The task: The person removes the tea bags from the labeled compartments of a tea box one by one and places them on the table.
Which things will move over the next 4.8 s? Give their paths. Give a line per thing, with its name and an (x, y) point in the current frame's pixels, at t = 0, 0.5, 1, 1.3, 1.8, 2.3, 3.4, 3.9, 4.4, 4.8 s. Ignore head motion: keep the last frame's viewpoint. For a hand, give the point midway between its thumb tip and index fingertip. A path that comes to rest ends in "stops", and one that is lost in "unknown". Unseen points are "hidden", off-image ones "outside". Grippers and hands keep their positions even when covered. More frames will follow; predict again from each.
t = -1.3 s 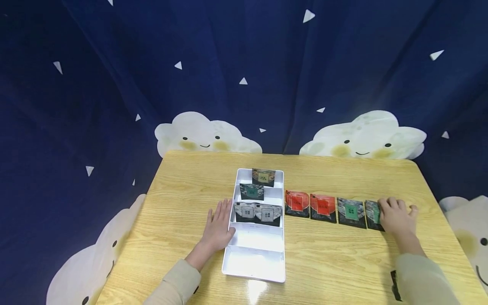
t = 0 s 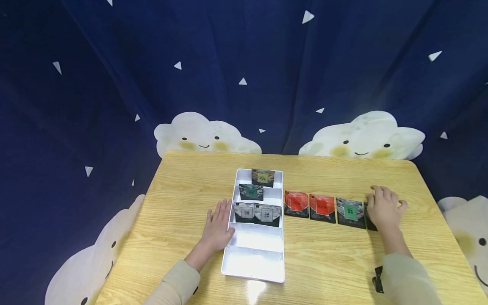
white and black tea bag: (267, 215) (267, 215) (267, 215) (267, 215) (266, 216) (266, 215) (263, 207) (277, 199) (303, 200) (303, 221)
right hand: (373, 190) (333, 182) (285, 198) (272, 206) (268, 207) (269, 207) (274, 204) (290, 195) (316, 196) (308, 212)

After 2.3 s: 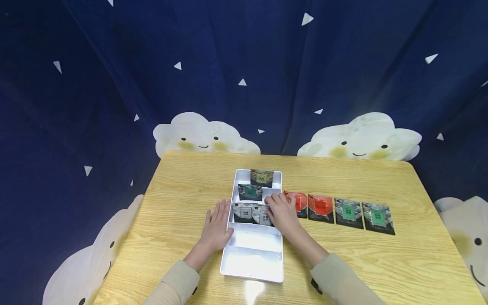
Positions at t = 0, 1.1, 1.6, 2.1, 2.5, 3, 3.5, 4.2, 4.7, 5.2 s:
white and black tea bag: (265, 215) (262, 207) (276, 199) (302, 200) (302, 221) (297, 232) stops
right hand: (268, 207) (273, 204) (289, 195) (314, 196) (307, 212) (301, 221) (300, 224) (297, 218) (291, 202) (257, 205)

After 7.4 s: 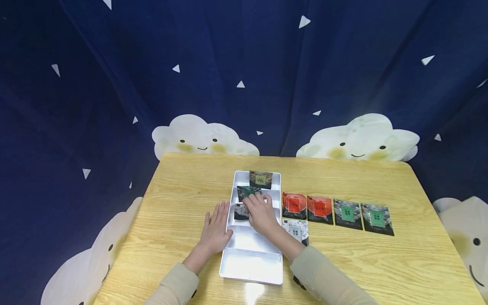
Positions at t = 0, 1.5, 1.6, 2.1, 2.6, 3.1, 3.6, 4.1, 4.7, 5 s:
white and black tea bag: (244, 212) (296, 199) (302, 202) (322, 221) (327, 236) stops
right hand: (249, 205) (309, 192) (313, 194) (330, 212) (326, 220) (322, 226) (321, 226) (322, 225) (310, 208) (292, 194)

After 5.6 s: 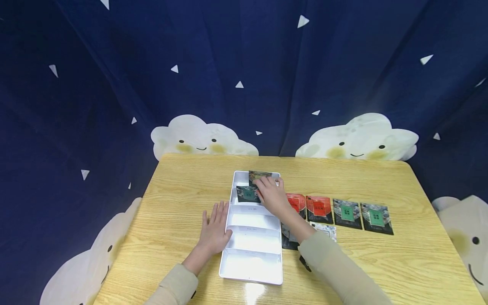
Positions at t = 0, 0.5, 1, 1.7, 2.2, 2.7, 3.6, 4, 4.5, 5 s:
dark teal tea bag: (248, 194) (246, 194) (246, 195) (249, 192) (271, 184) (305, 195) (353, 233) (351, 243) stops
right hand: (256, 187) (248, 189) (247, 192) (252, 187) (277, 179) (313, 188) (357, 219) (354, 228) stops

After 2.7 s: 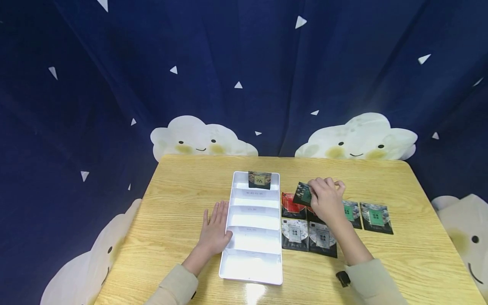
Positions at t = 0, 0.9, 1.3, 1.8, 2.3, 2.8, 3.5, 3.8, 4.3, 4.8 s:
dark teal tea bag: (304, 195) (353, 233) (351, 242) (349, 242) (349, 243) (349, 243) (354, 241) stops
right hand: (312, 188) (357, 219) (354, 228) (351, 228) (350, 229) (350, 226) (308, 188) (285, 177) (262, 171) (259, 174)

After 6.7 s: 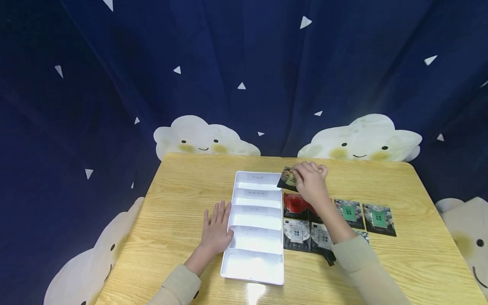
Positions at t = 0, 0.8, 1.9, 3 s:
yellow and black tea bag: (289, 179) (362, 209) (384, 251) (382, 251)
right hand: (295, 171) (368, 201) (383, 236) (383, 235)

